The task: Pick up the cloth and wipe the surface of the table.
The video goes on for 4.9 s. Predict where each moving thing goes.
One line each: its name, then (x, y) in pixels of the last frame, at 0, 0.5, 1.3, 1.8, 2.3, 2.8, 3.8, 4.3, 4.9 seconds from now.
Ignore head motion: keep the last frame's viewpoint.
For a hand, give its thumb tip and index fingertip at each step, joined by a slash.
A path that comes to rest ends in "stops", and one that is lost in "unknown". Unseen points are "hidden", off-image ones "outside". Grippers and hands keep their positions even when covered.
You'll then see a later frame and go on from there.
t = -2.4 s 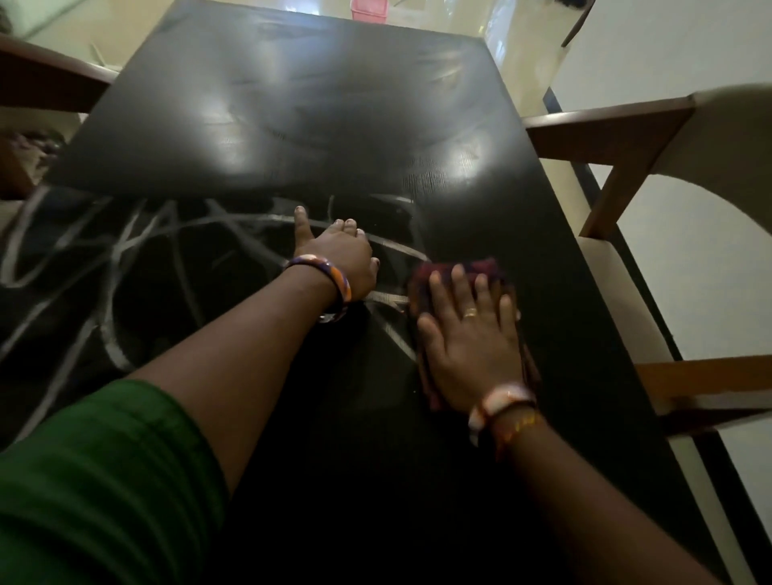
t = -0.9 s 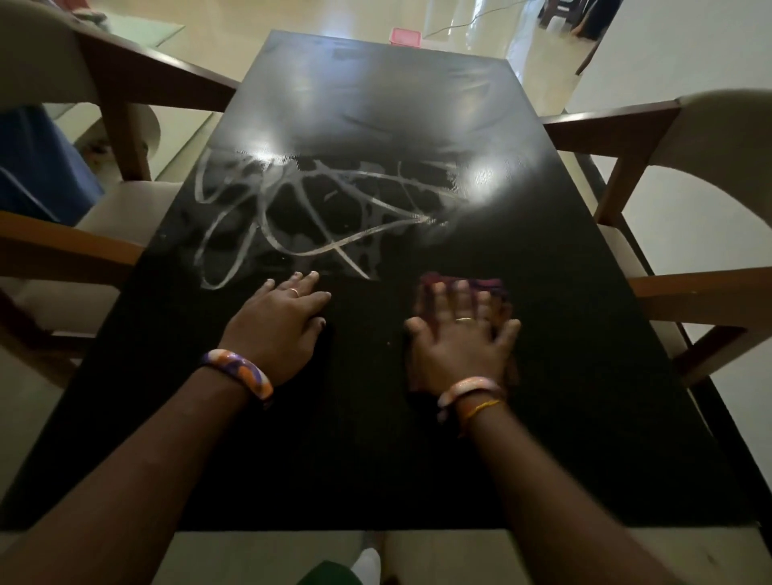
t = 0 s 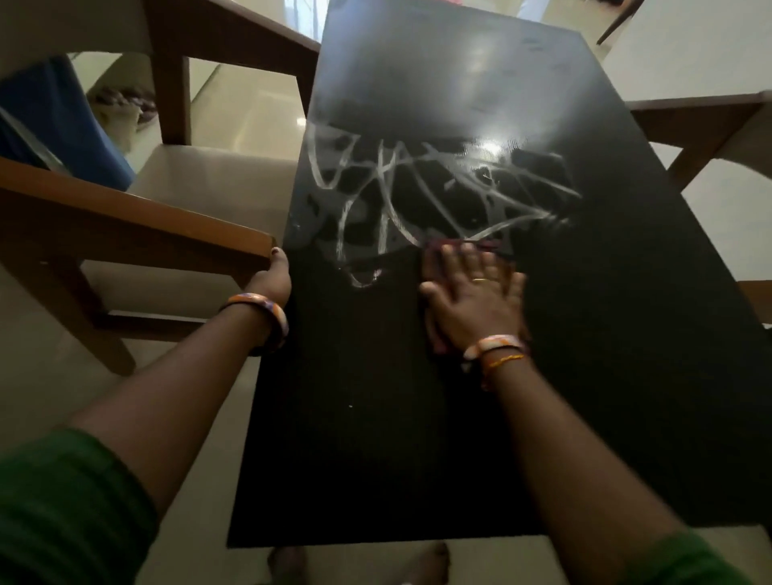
folded maroon checked cloth: (473, 296) (446, 291) (432, 308) (375, 322) (350, 300) (326, 253) (320, 247) (470, 271) (453, 269)
left hand: (279, 248)/(271, 283) (278, 246)/(293, 286) (279, 245)/(296, 288) (276, 246)/(295, 290) (268, 249)/(293, 285) (280, 275)/(299, 286) (282, 307)/(295, 321) (271, 263)/(283, 290) (271, 260)/(291, 290)
right hand: (444, 282)/(466, 245) (404, 277)/(421, 239) (389, 288)/(406, 249) (331, 315)/(338, 265) (304, 302)/(313, 251) (280, 238)/(287, 198) (273, 238)/(288, 199) (439, 252)/(462, 226) (413, 250)/(439, 221)

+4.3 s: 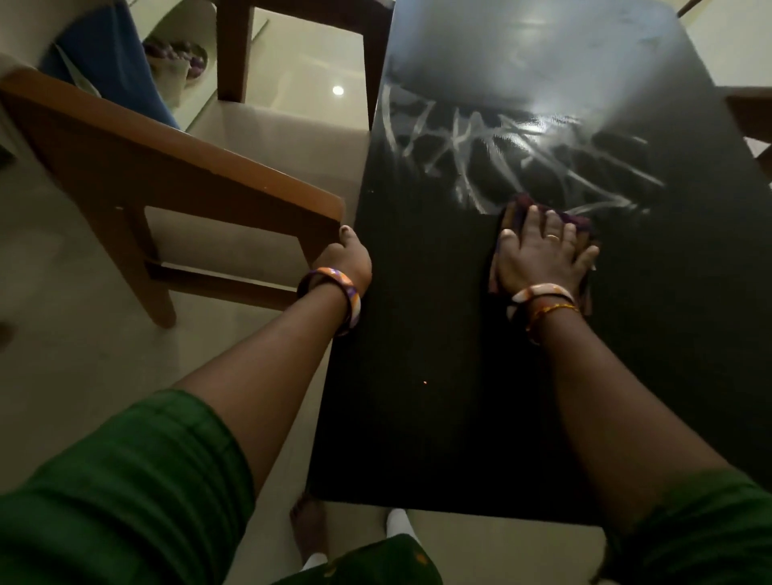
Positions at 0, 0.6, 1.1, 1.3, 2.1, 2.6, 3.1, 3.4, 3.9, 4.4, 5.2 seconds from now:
folded maroon checked cloth: (544, 255) (526, 251) (487, 243) (429, 206) (415, 218) (404, 201) (416, 264) (415, 424) (703, 520) (361, 478) (479, 249)
left hand: (347, 226)/(350, 255) (347, 222)/(359, 256) (346, 222)/(361, 257) (345, 221)/(362, 258) (340, 221)/(341, 254) (339, 222)/(332, 252) (330, 301)/(337, 319) (290, 410)/(303, 419) (364, 504)/(283, 472) (280, 509)/(310, 451) (434, 257)/(410, 232)
right hand: (514, 231)/(540, 207) (487, 226)/(515, 199) (445, 215)/(455, 180) (385, 199)/(392, 163) (376, 201)/(367, 163) (367, 194)/(357, 156) (373, 280)/(353, 233) (364, 430)/(355, 362) (667, 481)/(705, 449) (295, 487)/(299, 407) (444, 241)/(445, 198)

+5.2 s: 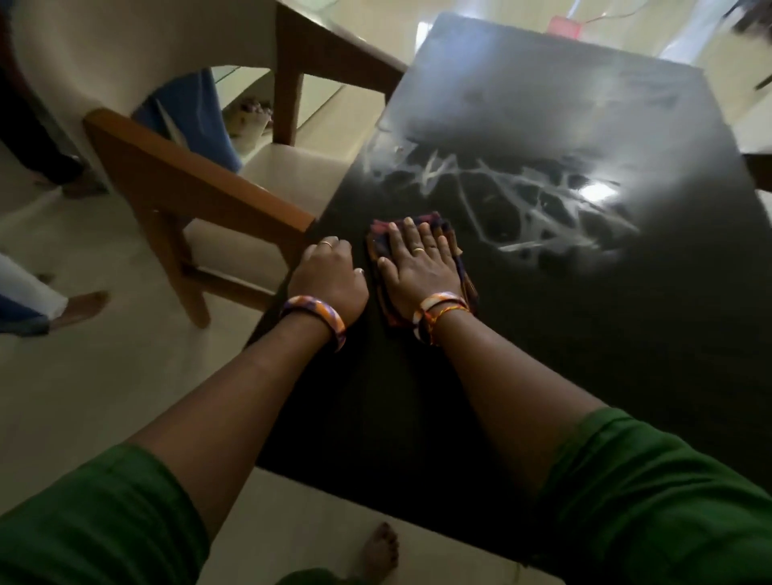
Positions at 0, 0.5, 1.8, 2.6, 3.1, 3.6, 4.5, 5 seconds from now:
folded maroon checked cloth: (419, 268) (581, 289) (504, 267) (609, 298) (596, 298) (636, 230) (616, 221) (609, 221)
left hand: (359, 265)/(347, 244) (431, 254)/(433, 227) (436, 230)/(427, 230) (434, 239)/(429, 234) (513, 247)/(503, 239) (561, 248)/(546, 257) (557, 244)/(542, 258) (554, 246)/(540, 254)
right hand: (382, 255)/(393, 220) (523, 263)/(553, 236) (472, 245)/(485, 216) (577, 268)/(603, 249) (564, 276)/(581, 245) (609, 208)/(622, 188) (591, 191)/(601, 169) (578, 199)/(587, 173)

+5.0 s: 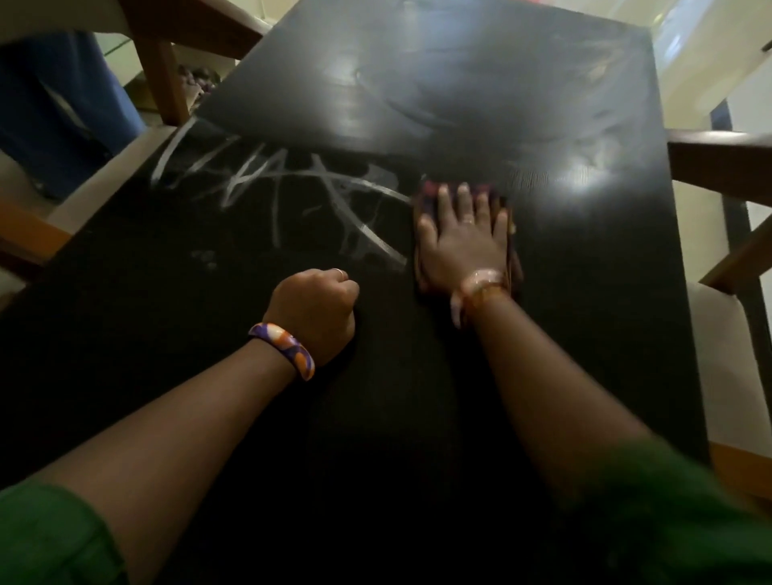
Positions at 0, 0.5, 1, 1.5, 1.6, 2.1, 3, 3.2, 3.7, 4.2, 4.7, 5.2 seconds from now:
folded maroon checked cloth: (466, 241) (429, 273) (410, 244) (380, 247) (389, 173) (365, 167) (198, 259) (279, 248) (185, 286) (222, 244) (236, 228) (226, 182)
left hand: (358, 285)/(353, 292) (343, 314)/(336, 320) (293, 280)/(306, 276) (267, 274)/(264, 290) (269, 274)/(266, 287) (265, 278)/(272, 280) (97, 212)/(109, 200) (93, 209)/(108, 200) (95, 204)/(106, 233) (102, 202)/(110, 241) (99, 201)/(109, 240) (101, 201)/(115, 242)
right hand: (423, 213)/(442, 177) (387, 227)/(404, 187) (367, 219)/(386, 181) (336, 210)/(353, 170) (349, 155)/(371, 125) (322, 155)/(344, 126) (143, 253)/(161, 206) (233, 234)/(252, 193) (152, 264)/(175, 216) (183, 230)/(195, 187) (193, 201)/(211, 162) (178, 171)/(194, 135)

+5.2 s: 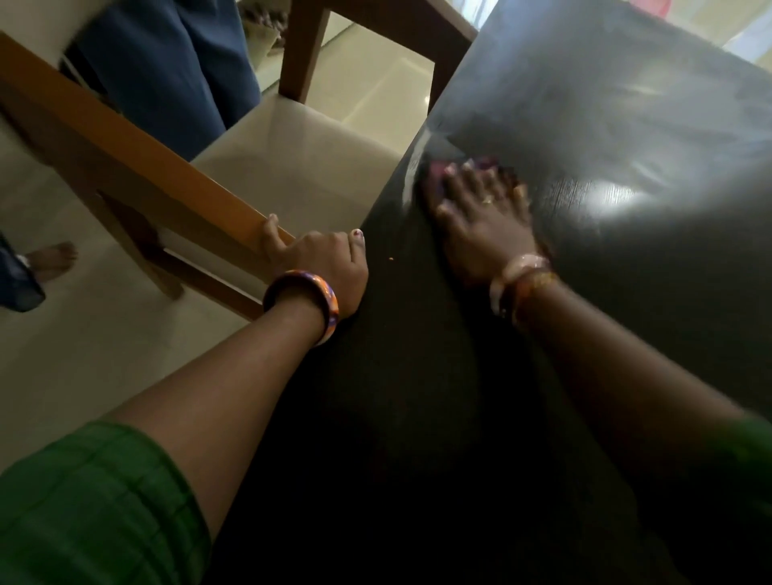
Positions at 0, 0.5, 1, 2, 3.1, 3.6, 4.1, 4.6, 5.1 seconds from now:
folded maroon checked cloth: (482, 221) (432, 194) (435, 140) (477, 179) (355, 334) outside outside outside outside
left hand: (356, 223)/(342, 263) (349, 229)/(347, 270) (351, 230)/(347, 275) (349, 225)/(348, 270) (184, 414)/(206, 431) outside outside outside outside
right hand: (439, 202)/(450, 161) (391, 166)/(391, 128) (393, 157)/(391, 156) (448, 158)/(468, 123) (278, 347)/(275, 286) outside outside outside outside

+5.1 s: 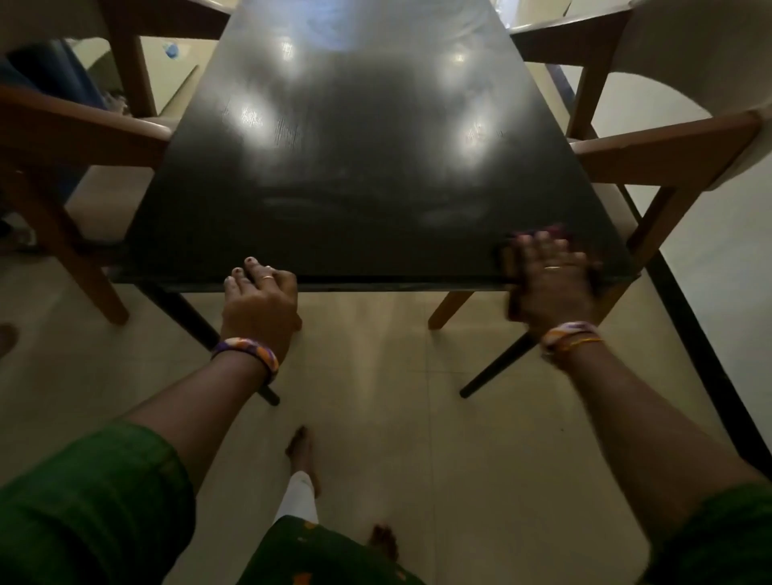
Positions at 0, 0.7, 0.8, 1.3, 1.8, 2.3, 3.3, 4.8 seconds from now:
folded maroon checked cloth: (548, 275) (511, 224) (459, 213) (190, 190) (335, 72) (527, 101) (663, 302) (698, 22)
left hand: (277, 295)/(269, 264) (255, 238)/(256, 250) (212, 229)/(218, 222) (118, 182)/(124, 193) (312, 74)/(302, 58) (470, 84)/(469, 67) (626, 261)/(607, 228) (687, 58)/(666, 62)
right hand: (507, 284)/(513, 236) (478, 202)/(496, 183) (408, 194)/(423, 171) (141, 190)/(137, 167) (321, 56)/(326, 44) (526, 79)/(544, 76) (659, 298)/(655, 253) (700, 19)/outside

